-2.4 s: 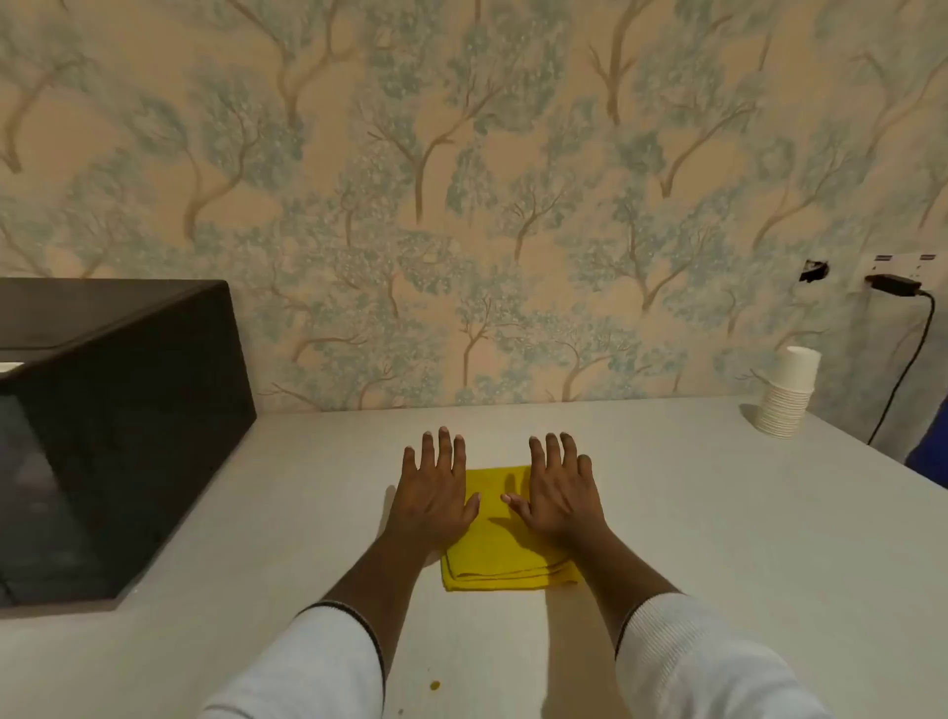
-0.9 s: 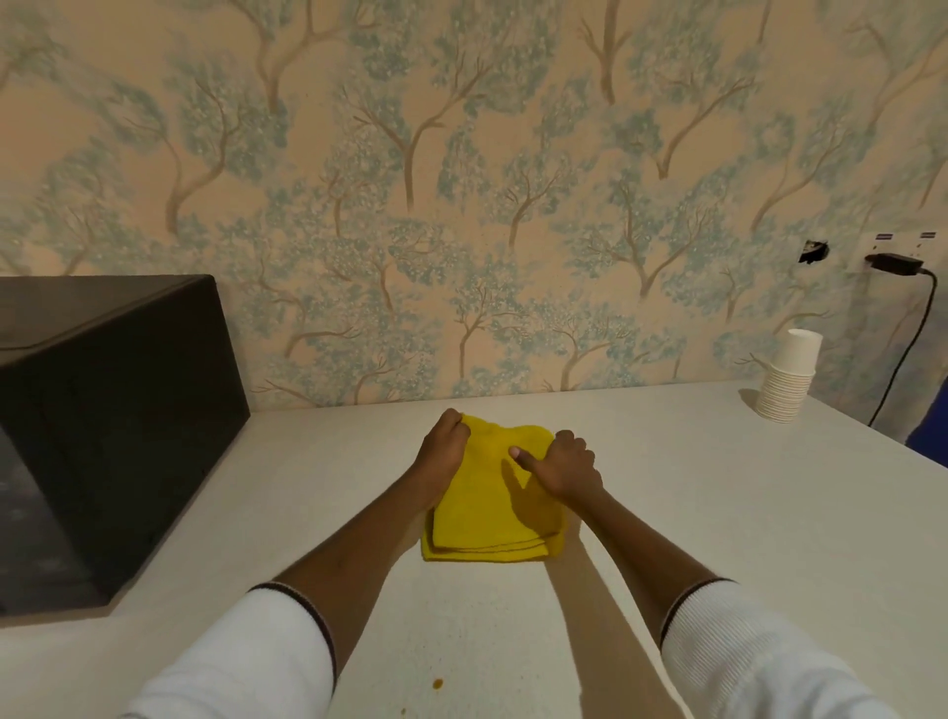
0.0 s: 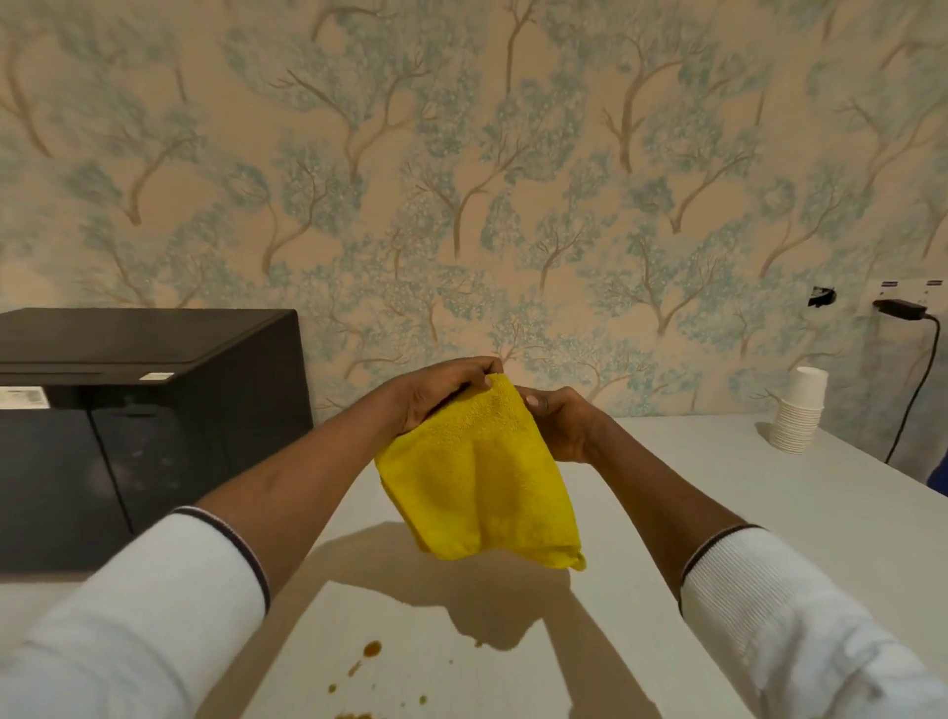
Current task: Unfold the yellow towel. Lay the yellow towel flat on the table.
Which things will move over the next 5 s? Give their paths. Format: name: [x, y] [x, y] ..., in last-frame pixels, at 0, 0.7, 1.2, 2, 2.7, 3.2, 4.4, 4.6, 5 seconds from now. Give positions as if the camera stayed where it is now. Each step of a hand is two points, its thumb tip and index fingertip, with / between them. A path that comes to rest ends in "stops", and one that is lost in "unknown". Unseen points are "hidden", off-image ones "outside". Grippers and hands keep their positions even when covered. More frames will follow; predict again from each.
yellow towel: [480, 474] [384, 611] outside outside outside outside [401, 588] [401, 585] [395, 610]
left hand: [493, 389]/[493, 388] [347, 543]/[361, 499] [165, 706]/[182, 694] outside outside outside/[358, 688] [391, 580]/[380, 542] [392, 577]/[380, 540] [386, 605]/[374, 560]
right hand: [513, 409]/[475, 396] [467, 540]/[489, 521] [451, 690]/[522, 661] outside outside outside/[438, 671] [400, 571]/[436, 535] [400, 568]/[435, 533] [395, 592]/[433, 552]

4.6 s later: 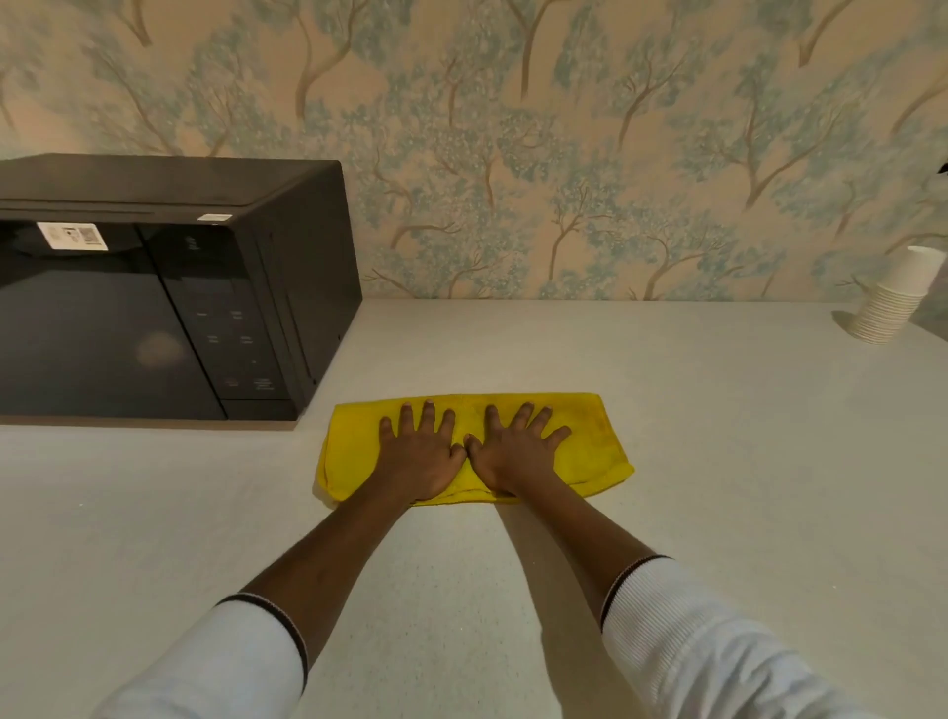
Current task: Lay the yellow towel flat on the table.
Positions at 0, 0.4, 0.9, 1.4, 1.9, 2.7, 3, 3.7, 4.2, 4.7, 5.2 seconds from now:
yellow towel: [472, 446] [471, 466] [470, 531] [467, 607] [472, 599] [473, 494] [459, 472] [422, 511] [442, 587] [496, 602] [516, 546]
left hand: [461, 439]/[445, 407] [460, 462]/[442, 423] [454, 531]/[436, 479] [449, 612]/[431, 537] [459, 597]/[438, 525] [464, 490]/[441, 444] [447, 469]/[427, 428] [409, 512]/[388, 461] [428, 591]/[400, 520] [485, 605]/[454, 527] [507, 546]/[478, 483]
right hand: [469, 432]/[500, 403] [468, 452]/[500, 420] [464, 520]/[503, 476] [458, 603]/[507, 541] [463, 589]/[512, 530] [466, 484]/[502, 446] [451, 459]/[486, 426] [414, 503]/[454, 458] [430, 583]/[476, 522] [486, 595]/[532, 534] [505, 534]/[550, 488]

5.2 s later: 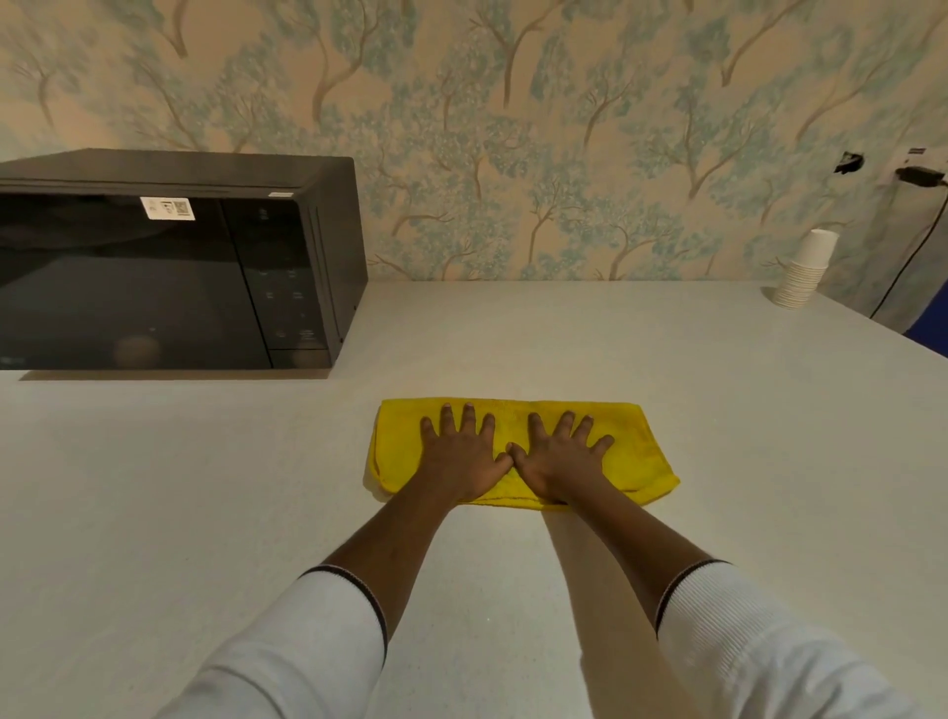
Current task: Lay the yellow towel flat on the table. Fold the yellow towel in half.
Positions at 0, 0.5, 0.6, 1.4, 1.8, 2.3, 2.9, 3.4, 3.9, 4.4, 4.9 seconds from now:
yellow towel: [517, 451] [497, 422] [489, 418] [451, 440] [454, 469] [473, 495] [499, 481] [484, 481] [476, 488] [472, 486] [461, 480]
left hand: [511, 446]/[484, 409] [489, 418]/[466, 387] [482, 415]/[458, 385] [443, 439]/[418, 405] [446, 469]/[418, 428] [468, 498]/[436, 450] [497, 484]/[464, 440] [481, 474]/[443, 427] [468, 421]/[443, 416] [478, 430]/[445, 424] [477, 407]/[455, 412]
right hand: [509, 439]/[541, 410] [489, 411]/[517, 385] [481, 407]/[509, 382] [445, 432]/[474, 401] [446, 462]/[478, 424] [467, 492]/[498, 448] [494, 477]/[522, 434] [487, 467]/[486, 418] [501, 428]/[530, 406] [524, 459]/[581, 448] [506, 453]/[538, 448]

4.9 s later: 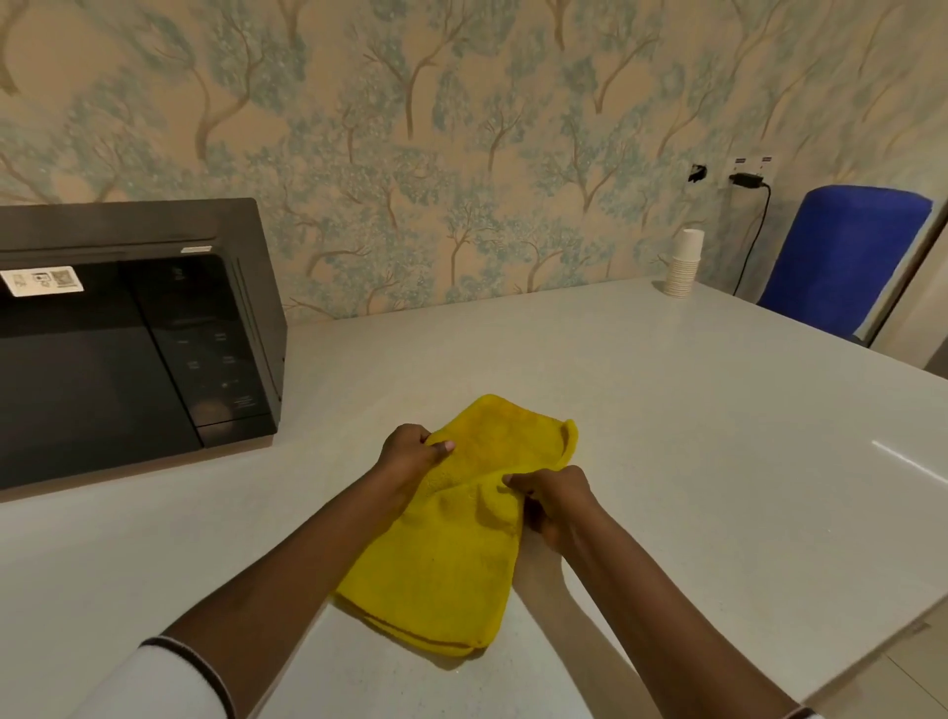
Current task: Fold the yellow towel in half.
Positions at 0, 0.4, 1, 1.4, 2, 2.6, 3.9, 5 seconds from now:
yellow towel: [456, 522] [444, 515] [450, 453] [456, 445] [458, 451] [466, 425] [488, 415] [523, 385]
left hand: [454, 442]/[433, 452] [433, 421]/[427, 421] [371, 361]/[367, 368] [411, 383]/[371, 351] [408, 372]/[380, 346] [424, 408]/[394, 372] [448, 379]/[427, 359] [472, 350]/[462, 363]
right hand: [501, 482]/[526, 470] [500, 458]/[548, 407] [501, 414]/[526, 363] [510, 397]/[554, 331] [495, 413]/[549, 338] [514, 404]/[583, 320] [512, 381]/[514, 355] [551, 351]/[562, 355]

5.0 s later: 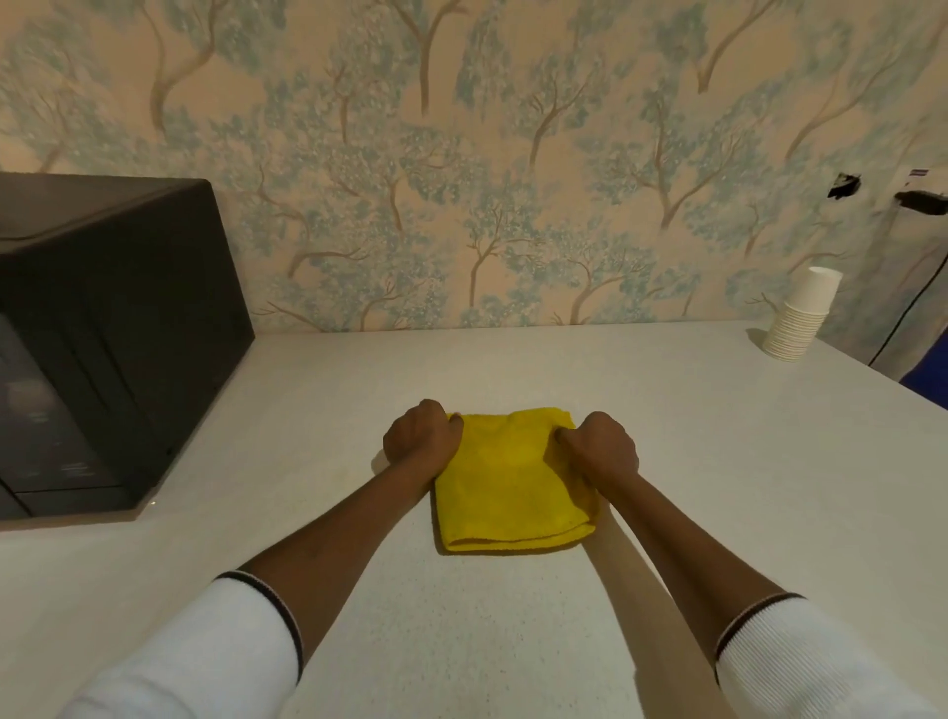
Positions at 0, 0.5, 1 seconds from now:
left hand: [452, 414]/[436, 428] [496, 477]/[476, 445] [457, 472]/[435, 410]
right hand: [566, 432]/[580, 443] [505, 481]/[525, 452] [482, 477]/[519, 421]

